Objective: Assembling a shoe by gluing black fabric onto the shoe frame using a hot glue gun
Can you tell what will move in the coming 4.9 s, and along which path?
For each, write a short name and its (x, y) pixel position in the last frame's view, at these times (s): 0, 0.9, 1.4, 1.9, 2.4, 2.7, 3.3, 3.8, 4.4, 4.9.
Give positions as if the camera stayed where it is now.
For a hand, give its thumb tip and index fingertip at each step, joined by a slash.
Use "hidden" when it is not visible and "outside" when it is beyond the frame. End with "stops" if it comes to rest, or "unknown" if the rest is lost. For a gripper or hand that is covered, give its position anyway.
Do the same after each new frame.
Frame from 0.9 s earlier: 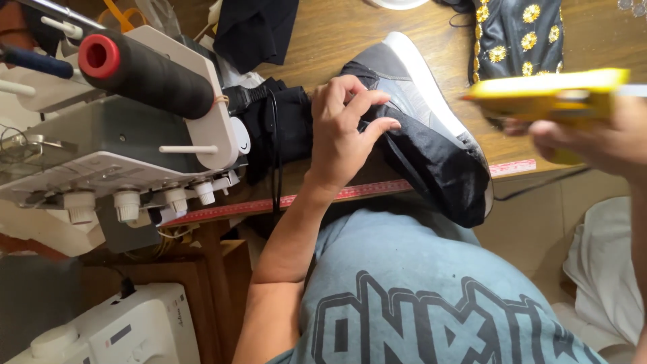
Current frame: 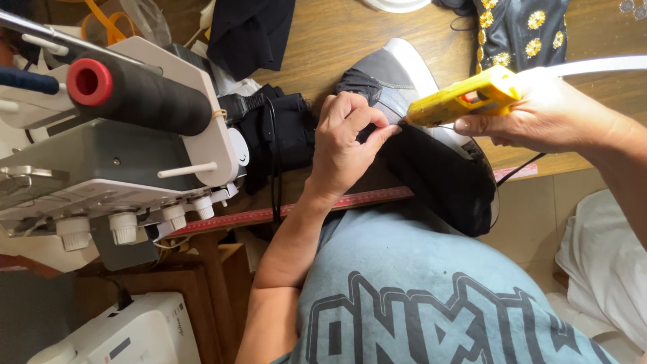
yellow hot glue gun: (467, 101) (520, 126) (521, 125) (573, 141) (571, 168) (602, 169) (622, 176) (641, 188) (628, 183) (611, 183)
grey sneaker with black fabric: (423, 136) (414, 131) (412, 127) (409, 128) (403, 138) (408, 138) (406, 131) stops
left hand: (395, 124)/(381, 126) (458, 191)/(445, 169) (452, 193)/(447, 165) (458, 209)/(449, 162) (447, 203)/(427, 146) (447, 196)/(424, 135) (408, 120)/(344, 82) (348, 82)/(317, 50) (433, 177)/(428, 153) (470, 227)/(462, 185)
right hand: (459, 129)/(478, 128) (506, 152)/(534, 164) (505, 150)/(534, 166) (570, 160)/(538, 154) (573, 182)/(534, 160) (612, 188)/(557, 160) (631, 188)/(591, 158) outside/(609, 173) (641, 181)/(589, 171) (620, 198)/(564, 162)

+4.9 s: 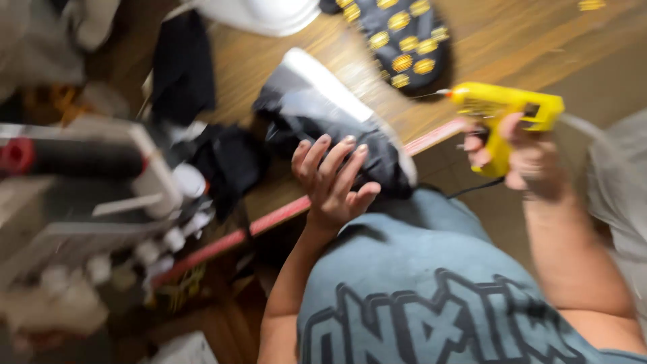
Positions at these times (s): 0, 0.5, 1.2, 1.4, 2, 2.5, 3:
yellow hot glue gun: (508, 111) (462, 111) (462, 107) (462, 101) (434, 108) (438, 108) (429, 105)
left hand: (378, 187)/(365, 154) (369, 150)/(355, 132) (392, 162)/(368, 149) (397, 161)/(376, 146) (372, 157)/(370, 166) stops
right hand: (510, 121)/(471, 107) (465, 125)/(436, 119) (471, 114)/(447, 123) (469, 113)/(440, 120) (435, 120)/(448, 136) (438, 125)/(451, 137) (429, 120)/(454, 135)

